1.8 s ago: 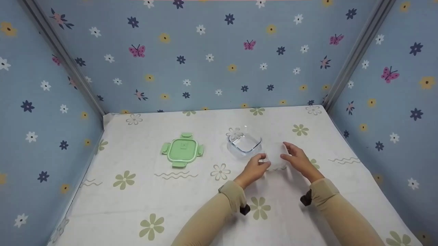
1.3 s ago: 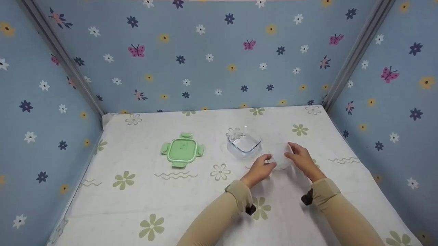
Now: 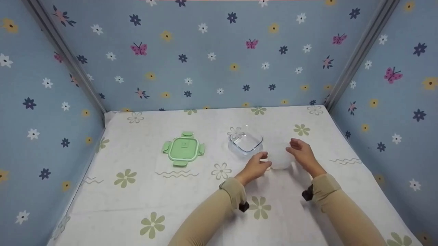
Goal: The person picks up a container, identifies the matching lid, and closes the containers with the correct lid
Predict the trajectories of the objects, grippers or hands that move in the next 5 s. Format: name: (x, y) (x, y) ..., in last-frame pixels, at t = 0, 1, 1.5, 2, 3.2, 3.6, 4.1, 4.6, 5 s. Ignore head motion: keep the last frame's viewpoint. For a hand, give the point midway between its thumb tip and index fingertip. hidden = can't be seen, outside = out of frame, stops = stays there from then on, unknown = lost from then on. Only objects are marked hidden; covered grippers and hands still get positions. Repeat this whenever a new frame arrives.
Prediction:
left hand: (264, 154) (250, 148) (245, 145) (237, 140) (228, 137) (228, 137) stops
right hand: (284, 140) (280, 130) (274, 129) (267, 128) (254, 124) (254, 127) (255, 129) stops

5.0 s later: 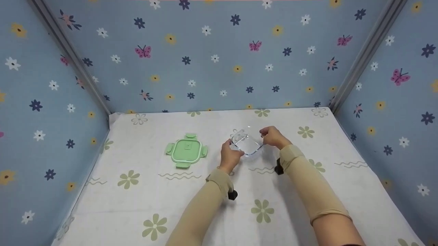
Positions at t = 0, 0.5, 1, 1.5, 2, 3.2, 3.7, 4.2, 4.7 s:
clear square glass container: (247, 143) (244, 143) (241, 145) (239, 149) (236, 153) (238, 171) (238, 176) stops
left hand: (232, 142) (227, 141) (224, 141) (220, 143) (218, 146) (218, 164) (219, 169) stops
right hand: (257, 134) (253, 135) (249, 138) (247, 144) (246, 147) (248, 165) (249, 171) (248, 174) (248, 175)

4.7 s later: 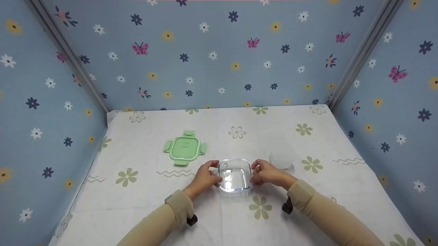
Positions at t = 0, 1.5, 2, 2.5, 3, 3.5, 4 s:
left hand: (216, 168) (211, 160) (201, 152) (189, 145) (179, 142) (172, 139) (168, 140)

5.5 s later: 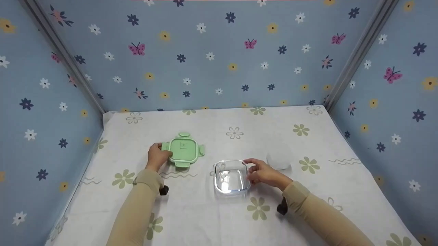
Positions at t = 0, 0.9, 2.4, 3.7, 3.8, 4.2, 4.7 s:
green snap-lock lid: (183, 150) (187, 153) (193, 146) (202, 137) (203, 137) (210, 137) (220, 139)
left hand: (162, 145) (170, 150) (176, 143) (186, 136) (187, 136) (193, 135) (202, 137)
right hand: (240, 167) (240, 167) (240, 167) (240, 151) (240, 150) (239, 144) (240, 138)

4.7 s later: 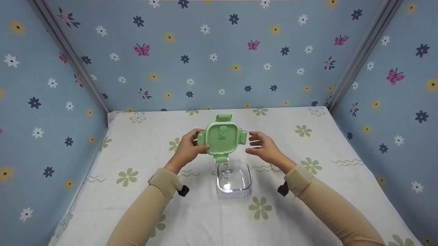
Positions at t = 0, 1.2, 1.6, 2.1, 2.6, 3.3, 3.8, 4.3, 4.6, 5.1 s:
green snap-lock lid: (222, 138) (231, 147) (232, 150) (234, 151) (235, 154) (235, 155) (235, 153) (233, 157) (233, 158) (234, 164)
left hand: (205, 137) (211, 145) (212, 148) (213, 149) (212, 150) (213, 154) (213, 153) (211, 156) stops
right hand: (242, 138) (240, 145) (241, 149) (244, 149) (246, 152) (246, 152) (246, 147) (246, 152) (244, 151) (242, 156)

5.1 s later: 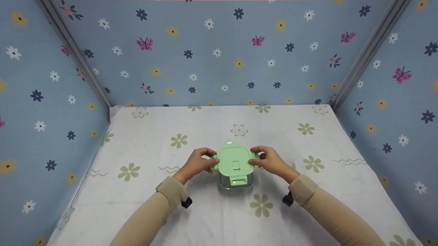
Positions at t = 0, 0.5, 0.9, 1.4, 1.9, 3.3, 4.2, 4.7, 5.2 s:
green snap-lock lid: (235, 161) (235, 168) stops
left hand: (214, 155) (215, 161) (215, 164) (215, 166) (215, 165) (219, 154) (220, 155) stops
right hand: (244, 153) (245, 159) (245, 162) (245, 164) (245, 164) (243, 155) stops

